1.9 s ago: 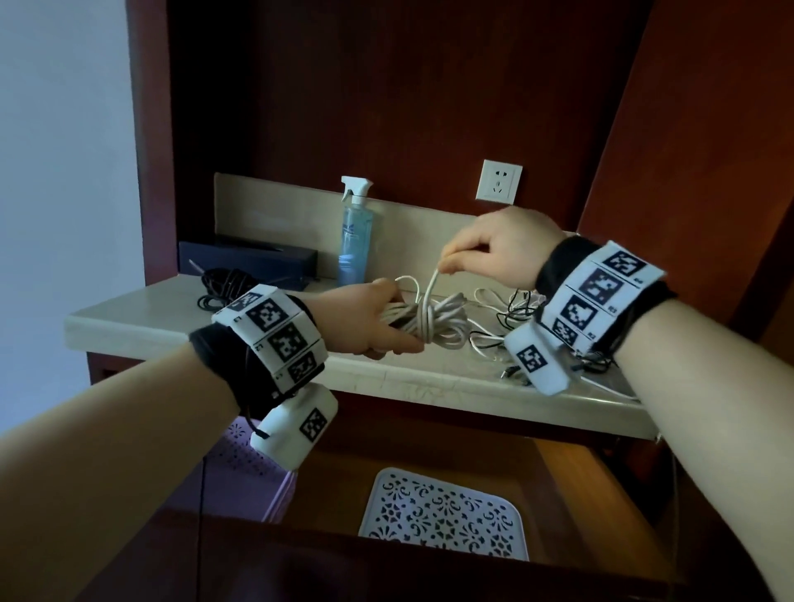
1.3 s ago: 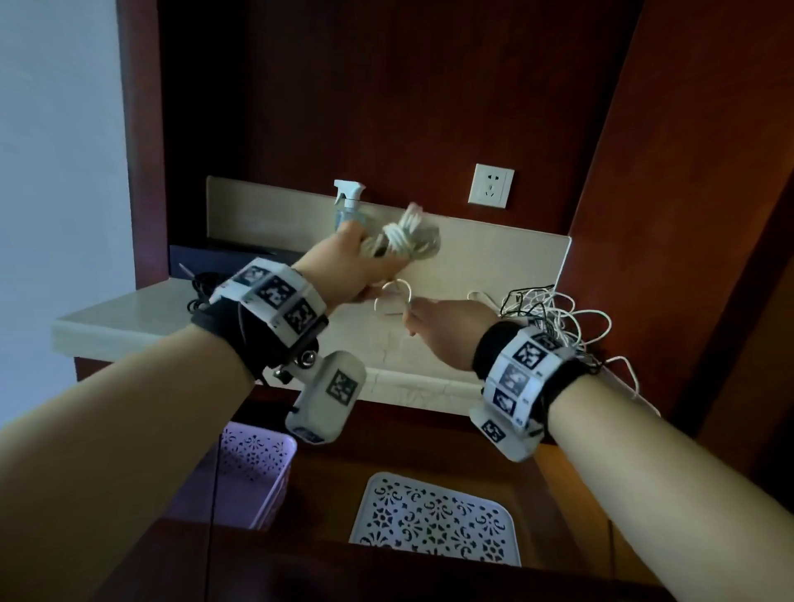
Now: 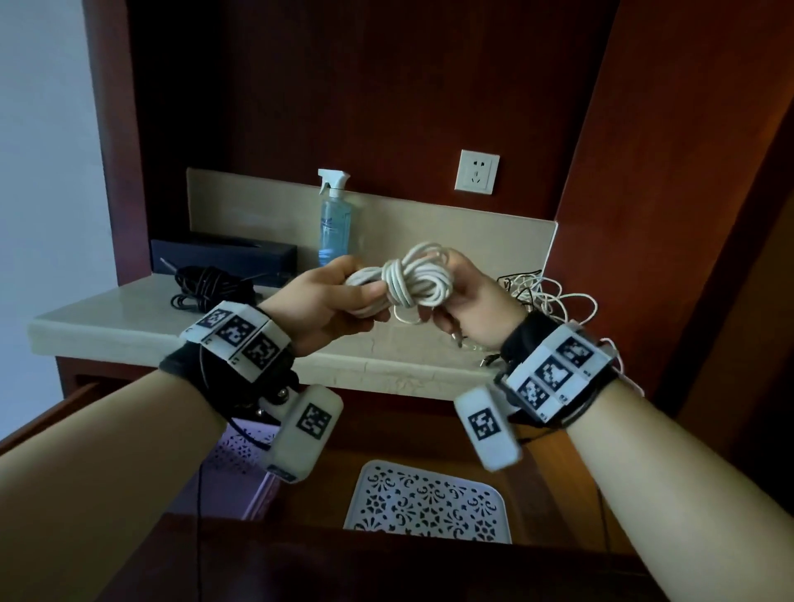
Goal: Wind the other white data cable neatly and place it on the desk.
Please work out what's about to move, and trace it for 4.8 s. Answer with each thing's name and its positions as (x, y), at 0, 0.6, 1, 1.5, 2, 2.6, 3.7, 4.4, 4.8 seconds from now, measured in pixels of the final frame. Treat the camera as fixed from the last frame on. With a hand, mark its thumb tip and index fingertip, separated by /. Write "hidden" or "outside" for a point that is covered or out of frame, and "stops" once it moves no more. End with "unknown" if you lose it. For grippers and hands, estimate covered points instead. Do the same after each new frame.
coiled white cable bundle: (402, 282) (393, 288) (392, 285) (395, 258) (400, 266) (390, 265) (389, 252) (403, 255) (405, 272)
left hand: (392, 297)/(383, 281) (388, 315)/(386, 281) (376, 292)/(378, 294) (388, 263)/(388, 235) (395, 245)/(410, 242) (401, 264)/(404, 247) (383, 223)/(401, 231) (429, 263)/(398, 228) (421, 300)/(390, 250)
right hand: (424, 286)/(406, 267) (403, 281)/(401, 280) (406, 291)/(416, 271) (414, 267)/(420, 264) (430, 253)/(431, 254) (450, 217)/(442, 225) (433, 224)/(436, 243) (434, 248)/(457, 218) (413, 292)/(443, 232)

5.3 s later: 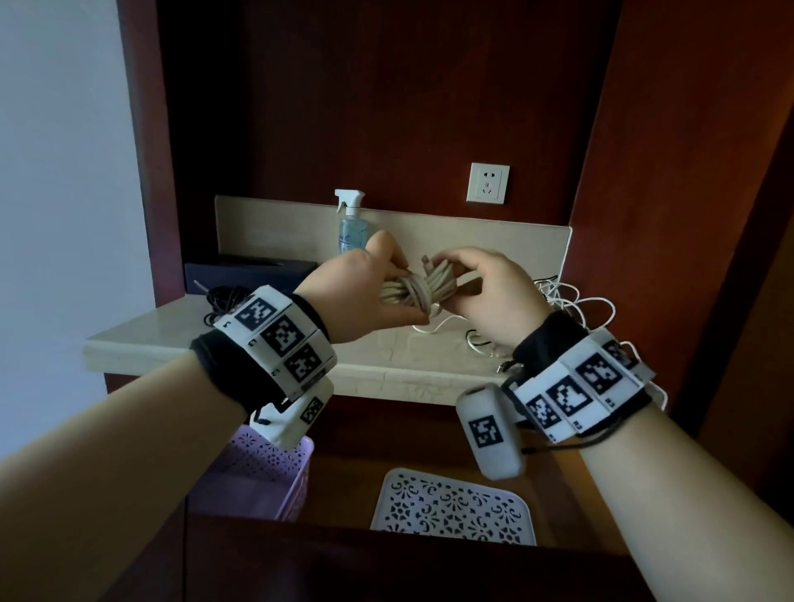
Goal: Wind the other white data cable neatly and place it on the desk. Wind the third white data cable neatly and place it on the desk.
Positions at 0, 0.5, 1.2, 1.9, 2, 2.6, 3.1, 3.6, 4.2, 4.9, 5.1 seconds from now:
coiled white cable bundle: (417, 289) (417, 319) (395, 293) (392, 312) (384, 308) (254, 309) (235, 317) (237, 319) (234, 322) stops
long white data cable: (440, 324) (440, 324) (440, 324) (440, 324) (440, 324) (440, 324) (440, 324) (440, 324) (440, 324) (422, 330) (426, 314)
left hand: (431, 318)/(399, 265) (428, 345)/(401, 282) (393, 306)/(389, 292) (380, 295)/(373, 310) (371, 293)/(367, 300) (254, 298)/(235, 316) (228, 308)/(221, 296) (232, 307)/(222, 308) (320, 293)/(313, 282) (400, 327)/(392, 310) (408, 322)/(401, 314)
right hand: (440, 295)/(423, 258) (417, 294)/(420, 293) (384, 267)/(387, 265) (393, 318)/(372, 268) (391, 311)/(369, 269) (261, 308)/(251, 293) (251, 324)/(253, 307) (256, 323)/(263, 315) (365, 330)/(368, 319) (504, 366)/(504, 355) (505, 342)/(504, 337)

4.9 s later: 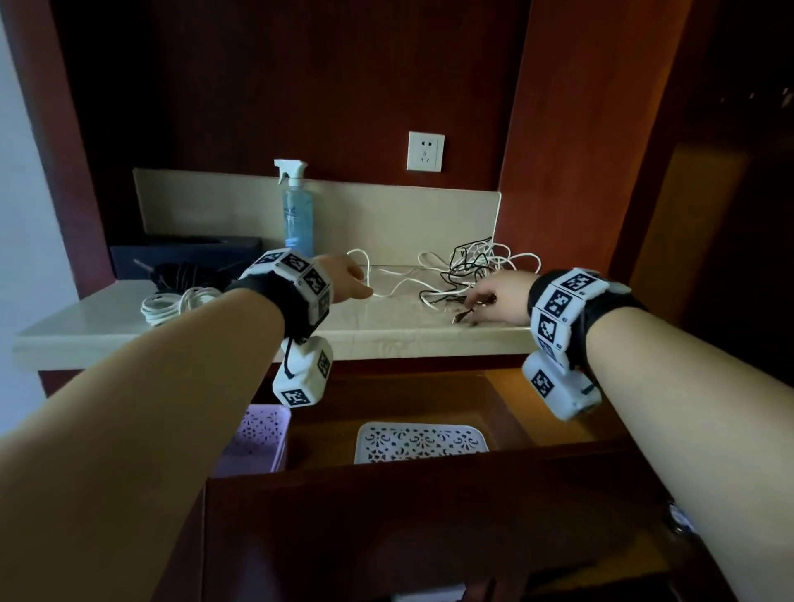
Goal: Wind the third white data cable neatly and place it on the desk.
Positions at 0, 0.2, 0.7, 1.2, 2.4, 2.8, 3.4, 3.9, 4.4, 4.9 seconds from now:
long white data cable: (402, 284) (405, 282) (438, 292) (438, 298) (388, 181) (433, 235) (399, 195) (388, 210) (419, 211) (426, 182)
tangle of black and white cables: (476, 269) (476, 269) (476, 269) (476, 269) (479, 287) (471, 285) (478, 290) (470, 278) (466, 275) (475, 276)
left hand: (370, 288)/(358, 275) (373, 285)/(364, 279) (416, 270)/(415, 266) (407, 295)/(403, 291) (335, 207)/(323, 229) (436, 237)/(419, 242) (360, 212)/(367, 222) (330, 202)/(329, 205) (435, 221)/(419, 210) (411, 174)/(403, 187)
right hand: (465, 313)/(462, 304) (462, 294)/(459, 291) (477, 280)/(477, 284) (480, 275)/(475, 275) (464, 115)/(459, 135) (458, 224)/(448, 220) (477, 174)/(477, 177) (475, 213)/(483, 221) (443, 207)/(448, 220) (487, 187)/(486, 192)

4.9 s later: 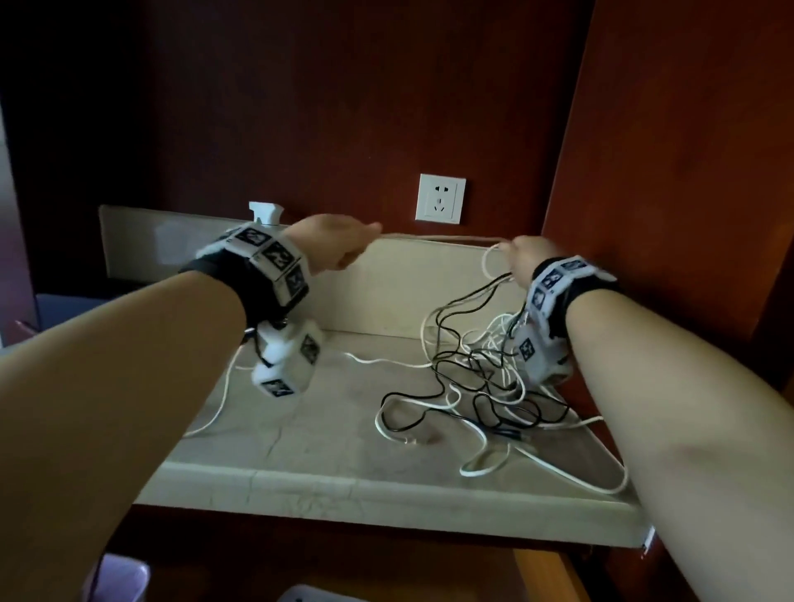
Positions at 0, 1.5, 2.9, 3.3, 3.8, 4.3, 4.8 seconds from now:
long white data cable: (434, 237) (427, 236) outside outside outside outside outside
left hand: (379, 232)/(357, 252) (410, 235)/(409, 247) outside outside outside outside outside
right hand: (508, 251)/(509, 257) (436, 243)/(436, 263) (18, 356)/(83, 320) outside outside outside (66, 592)/(42, 575)

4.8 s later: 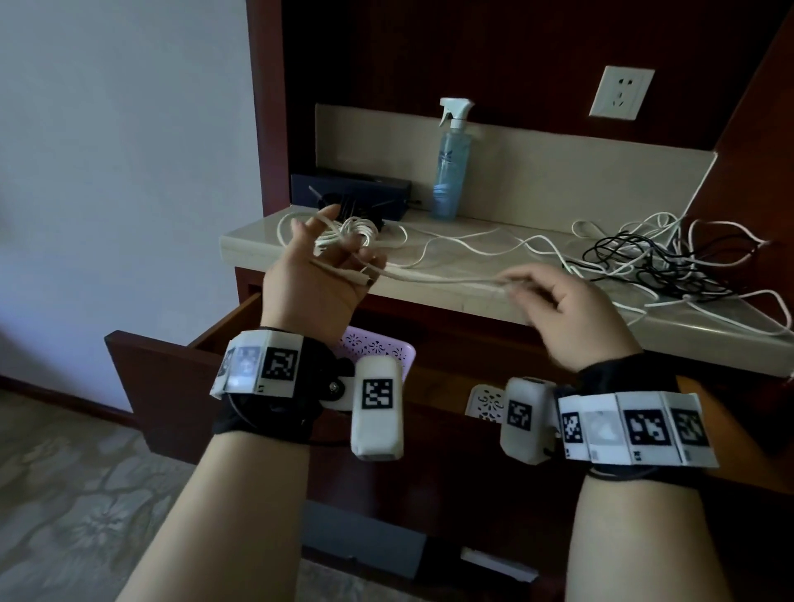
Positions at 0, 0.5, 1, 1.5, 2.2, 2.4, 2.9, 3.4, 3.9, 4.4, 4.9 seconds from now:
long white data cable: (416, 279) (459, 310) (471, 299) (437, 281) (479, 291) (487, 293) (467, 265) (410, 254) (461, 286) (480, 298) (474, 287)
left hand: (310, 215)/(345, 211) (457, 256)/(488, 306) (474, 289)/(509, 321) (413, 242)/(459, 250) (470, 248)/(500, 247) (470, 244)/(497, 238) (414, 222)/(478, 222) (346, 192)/(392, 196) (439, 218)/(481, 261) (497, 314)/(510, 298) (491, 278)/(516, 272)
right hand: (506, 284)/(490, 277) (486, 271)/(486, 269) (505, 262)/(496, 256) (520, 265)/(512, 268) (548, 278)/(539, 275) (546, 292)/(532, 280) (538, 291)/(527, 299) (533, 268)/(529, 266) (506, 233)/(493, 235) (507, 263)/(504, 251) (520, 236)/(510, 237)

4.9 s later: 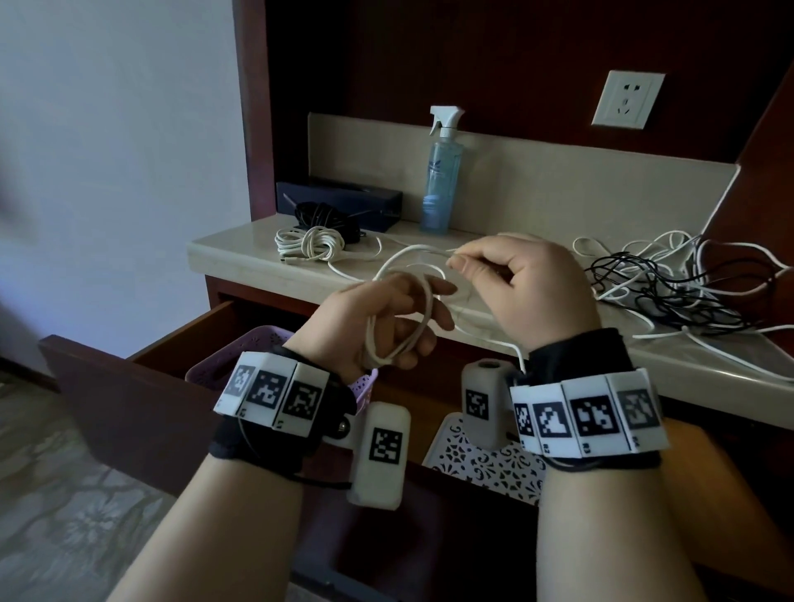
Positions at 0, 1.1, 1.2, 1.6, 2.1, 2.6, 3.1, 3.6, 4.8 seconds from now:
long white data cable: (401, 308) (302, 258) (305, 256) (376, 300) (380, 298) (374, 281) (347, 257) (343, 243) (337, 275)
left hand: (418, 298)/(453, 292) (242, 198)/(309, 228) (247, 186)/(315, 221) (375, 201)/(404, 281) (415, 324)/(416, 315) (400, 289)/(417, 286) (356, 274)/(395, 243) (341, 200)/(388, 214) (318, 184)/(365, 240)
right hand: (452, 251)/(446, 252) (454, 293)/(433, 285) (435, 304)/(414, 305) (385, 253)/(388, 251) (374, 242)/(386, 225) (407, 201)/(406, 205) (433, 220)/(426, 210) (435, 270)/(420, 271) (452, 272)/(445, 285)

